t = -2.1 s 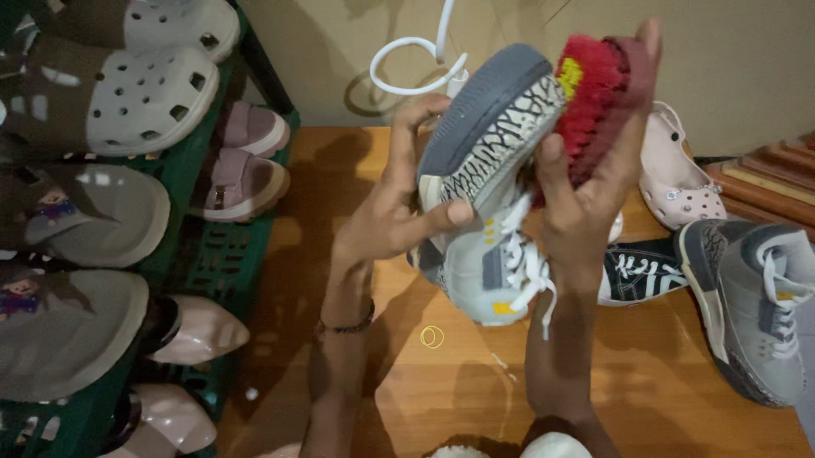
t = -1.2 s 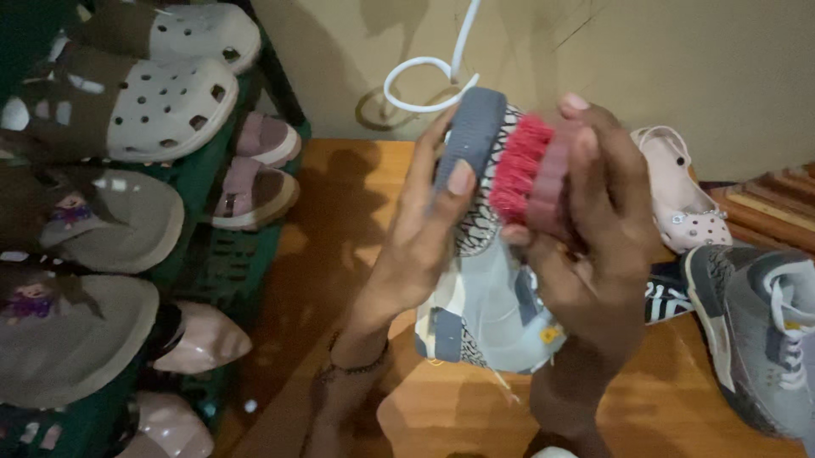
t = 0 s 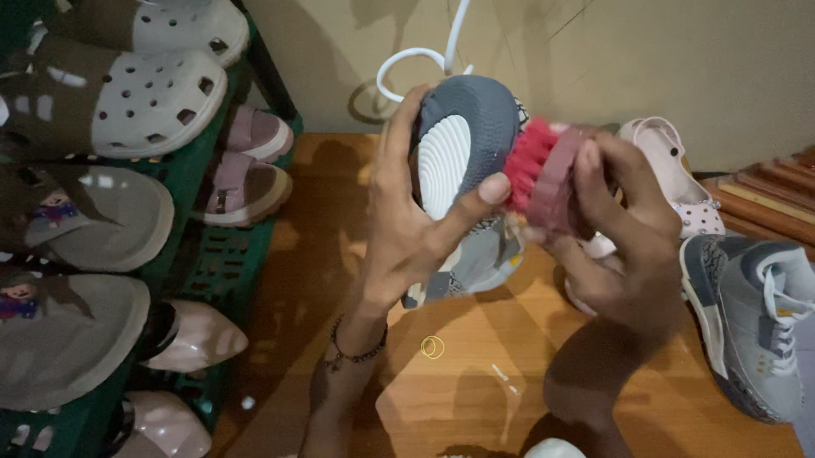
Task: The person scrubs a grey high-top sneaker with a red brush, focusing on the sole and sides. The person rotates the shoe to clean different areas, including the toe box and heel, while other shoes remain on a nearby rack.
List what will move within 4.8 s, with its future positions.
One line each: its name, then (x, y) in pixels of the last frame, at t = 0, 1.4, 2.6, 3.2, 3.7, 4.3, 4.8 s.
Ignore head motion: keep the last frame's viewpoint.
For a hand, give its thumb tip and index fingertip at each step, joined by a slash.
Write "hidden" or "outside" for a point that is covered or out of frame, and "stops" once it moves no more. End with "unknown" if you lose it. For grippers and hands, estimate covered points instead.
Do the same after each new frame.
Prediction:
grey high-top sneaker: (466, 184) (393, 153) (352, 152) (368, 157) (377, 153) (488, 188) (465, 175)
red scrub brush: (548, 176) (471, 195) (554, 146) (477, 189) (456, 207) (606, 179) (538, 199)
left hand: (501, 187)/(429, 96) (341, 186)/(314, 139) (212, 207)/(228, 138) (242, 208)/(253, 127) (347, 177)/(299, 138) (543, 266)/(430, 100) (497, 219)/(416, 81)
right hand: (540, 221)/(569, 139) (468, 240)/(472, 194) (532, 195)/(558, 137) (498, 236)/(472, 193) (471, 240)/(456, 217) (544, 209)/(608, 154) (535, 237)/(541, 189)

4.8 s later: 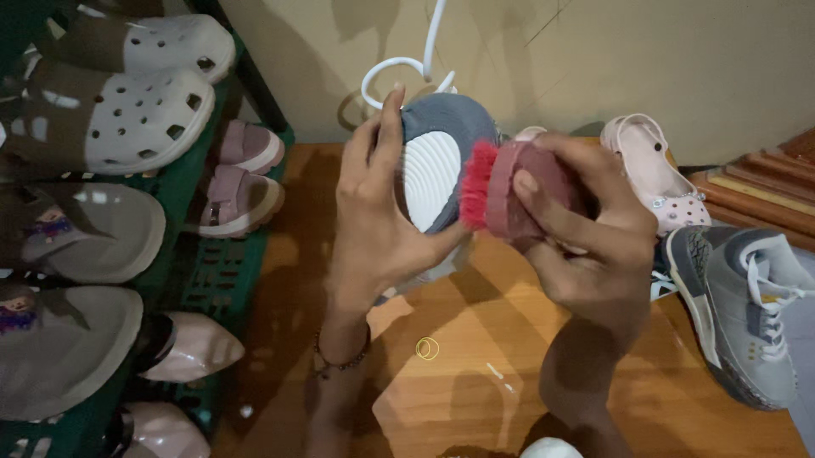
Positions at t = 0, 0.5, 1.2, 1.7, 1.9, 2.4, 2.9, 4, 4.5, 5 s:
grey high-top sneaker: (443, 172) (460, 191) (502, 209) (484, 191) (466, 182) (474, 179) (484, 214) (441, 153) (463, 192) (458, 236)
red scrub brush: (512, 191) (557, 138) (599, 163) (581, 152) (570, 165) (581, 124) (622, 104) (543, 123) (520, 124) (520, 146)
left hand: (476, 213)/(390, 84) (494, 253)/(427, 105) (527, 279)/(488, 128) (520, 239)/(464, 119) (506, 221)/(449, 107) (504, 204)/(432, 107) (497, 179)/(496, 136) (463, 170)/(401, 102) (487, 186)/(432, 165) (471, 247)/(451, 184)
right hand: (514, 228)/(512, 180) (528, 194)/(575, 130) (574, 211)/(620, 130) (557, 192)/(599, 116) (551, 203)/(576, 128) (486, 191)/(608, 61) (530, 165)/(618, 77) (478, 169)/(566, 80) (491, 129)/(526, 73) (495, 179)/(505, 101)

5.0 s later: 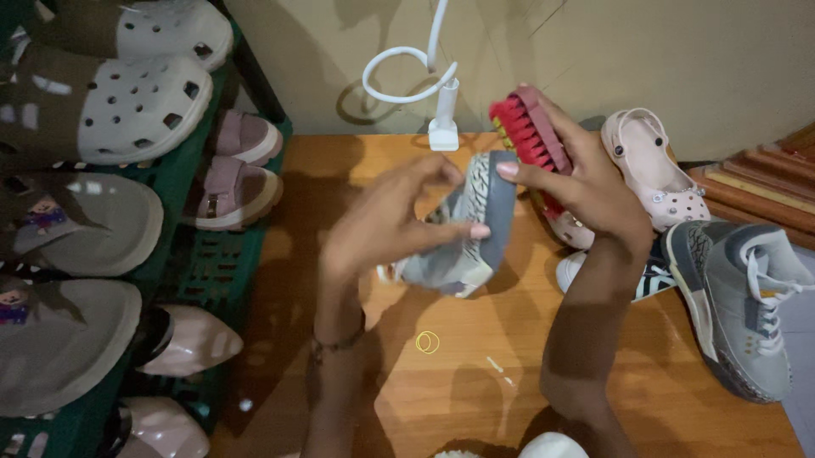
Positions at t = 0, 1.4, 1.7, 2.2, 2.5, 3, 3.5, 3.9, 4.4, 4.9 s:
grey high-top sneaker: (466, 232) (468, 229) (436, 220) (430, 227) (450, 234) (455, 235) (448, 235) (475, 241) (446, 237) (440, 234)
red scrub brush: (531, 140) (552, 205) (546, 183) (541, 197) (556, 211) (550, 198) (586, 176) (558, 199) (563, 198) (555, 199)
left hand: (480, 242)/(460, 179) (512, 252)/(470, 179) (501, 246)/(430, 163) (468, 257)/(404, 153) (514, 274)/(452, 188) (520, 266)/(457, 185) (510, 261)/(437, 182) (534, 277)/(480, 189) (486, 259)/(425, 156) (494, 265)/(429, 169)
right hand: (505, 174)/(515, 95) (565, 200)/(564, 175) (541, 224)/(553, 152) (544, 242)/(555, 165) (553, 261)/(590, 174) (545, 252)/(570, 164) (579, 230)/(611, 137) (545, 252)/(585, 160) (564, 248)/(578, 167) (544, 246)/(572, 172)

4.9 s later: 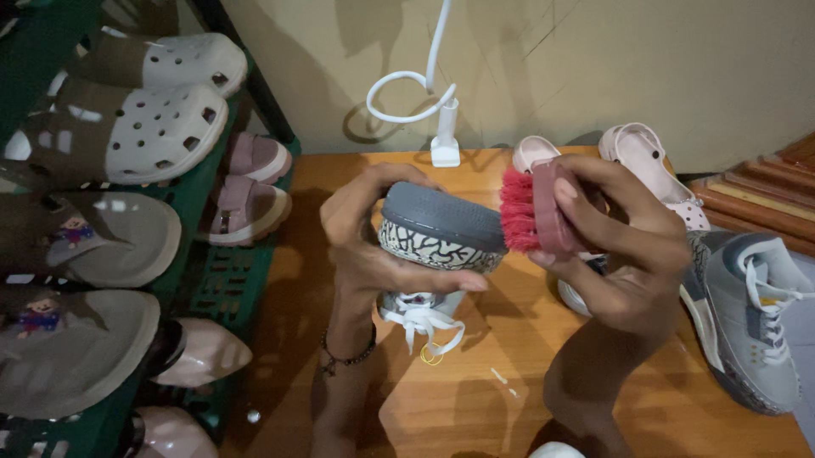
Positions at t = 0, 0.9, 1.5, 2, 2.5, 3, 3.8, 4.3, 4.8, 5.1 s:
grey high-top sneaker: (436, 244) (442, 249) (442, 248) (440, 243) (450, 237) (447, 238) (428, 224) (422, 216) (422, 211) (406, 205)
red scrub brush: (541, 210) (549, 194) (549, 189) (537, 208) (546, 184) (535, 158) (521, 184) (518, 189) (513, 166) (508, 180)
left hand: (487, 272)/(425, 185) (502, 282)/(439, 194) (501, 281)/(436, 192) (505, 270)/(440, 184) (514, 261)/(445, 183) (507, 264)/(443, 175) (483, 226)/(417, 153) (472, 230)/(403, 153) (462, 220)/(398, 129) (387, 201)/(340, 135)
right hand: (535, 255)/(555, 185) (541, 239)/(567, 171) (543, 230)/(576, 159) (520, 252)/(547, 176) (539, 233)/(560, 146) (535, 202)/(569, 121) (522, 227)/(539, 148) (520, 230)/(531, 156) (516, 213)/(535, 143) (511, 218)/(517, 151)

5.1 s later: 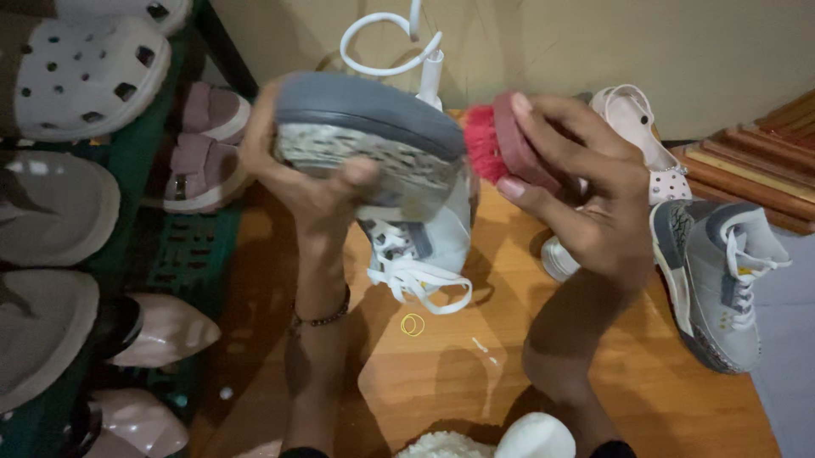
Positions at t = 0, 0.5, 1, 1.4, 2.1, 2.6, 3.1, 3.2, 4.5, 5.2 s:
grey high-top sneaker: (388, 172) (419, 197) (471, 213) (424, 185) (356, 165) (372, 168) (393, 176) (377, 173) (409, 168) (412, 164)
red scrub brush: (507, 144) (517, 152) (574, 134) (527, 147) (551, 154) (523, 152) (518, 149) (518, 147) (505, 148) (490, 130)
left hand: (366, 168)/(309, 86) (435, 210)/(379, 99) (526, 252)/(484, 160) (476, 206)/(412, 120) (243, 170)/(155, 137) (300, 146)/(168, 136) (296, 160)/(252, 115) (266, 165)/(244, 122) (355, 145)/(319, 106) (403, 114)/(355, 99)
right hand: (507, 189)/(519, 110) (510, 208)/(541, 106) (549, 189)/(618, 103) (531, 198)/(535, 115) (546, 200)/(554, 117) (523, 203)/(522, 127) (506, 194)/(526, 114) (516, 196)/(527, 121) (495, 200)/(516, 109) (428, 208)/(509, 70)

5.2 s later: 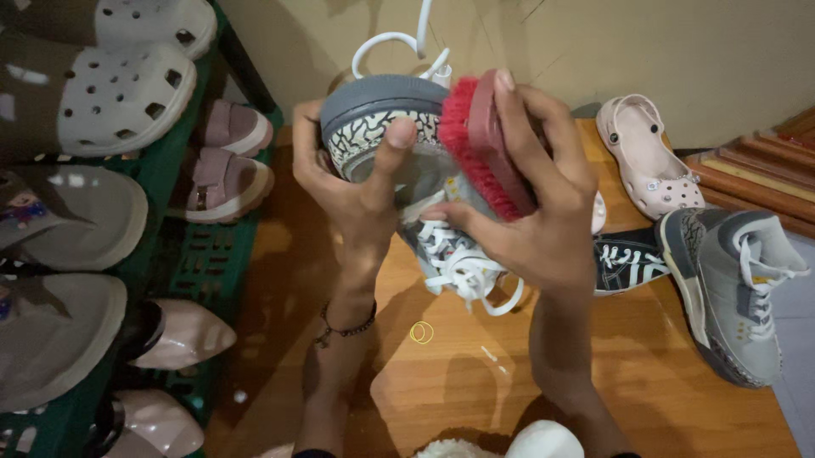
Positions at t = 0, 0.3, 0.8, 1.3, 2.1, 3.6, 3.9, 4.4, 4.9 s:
grey high-top sneaker: (414, 176) (424, 172) (475, 204) (453, 181) (440, 172) (422, 160) (422, 162) (441, 189) (459, 161)
red scrub brush: (486, 142) (506, 124) (574, 110) (563, 101) (552, 121) (488, 172) (498, 174) (531, 200) (586, 140)
left hand: (404, 129)/(362, 115) (445, 150)/(377, 121) (441, 187)/(473, 116) (486, 175)/(434, 83) (474, 172)/(417, 84) (444, 143)/(387, 69) (456, 160)/(389, 73) (478, 210)/(420, 97) (487, 244)/(435, 107)
right hand: (430, 217)/(501, 88) (438, 176)/(540, 53) (511, 157)/(594, 42) (535, 145)/(611, 55) (517, 172)/(583, 77) (504, 218)/(504, 121) (520, 223)/(518, 144) (552, 244)/(583, 168) (559, 205)/(632, 101)

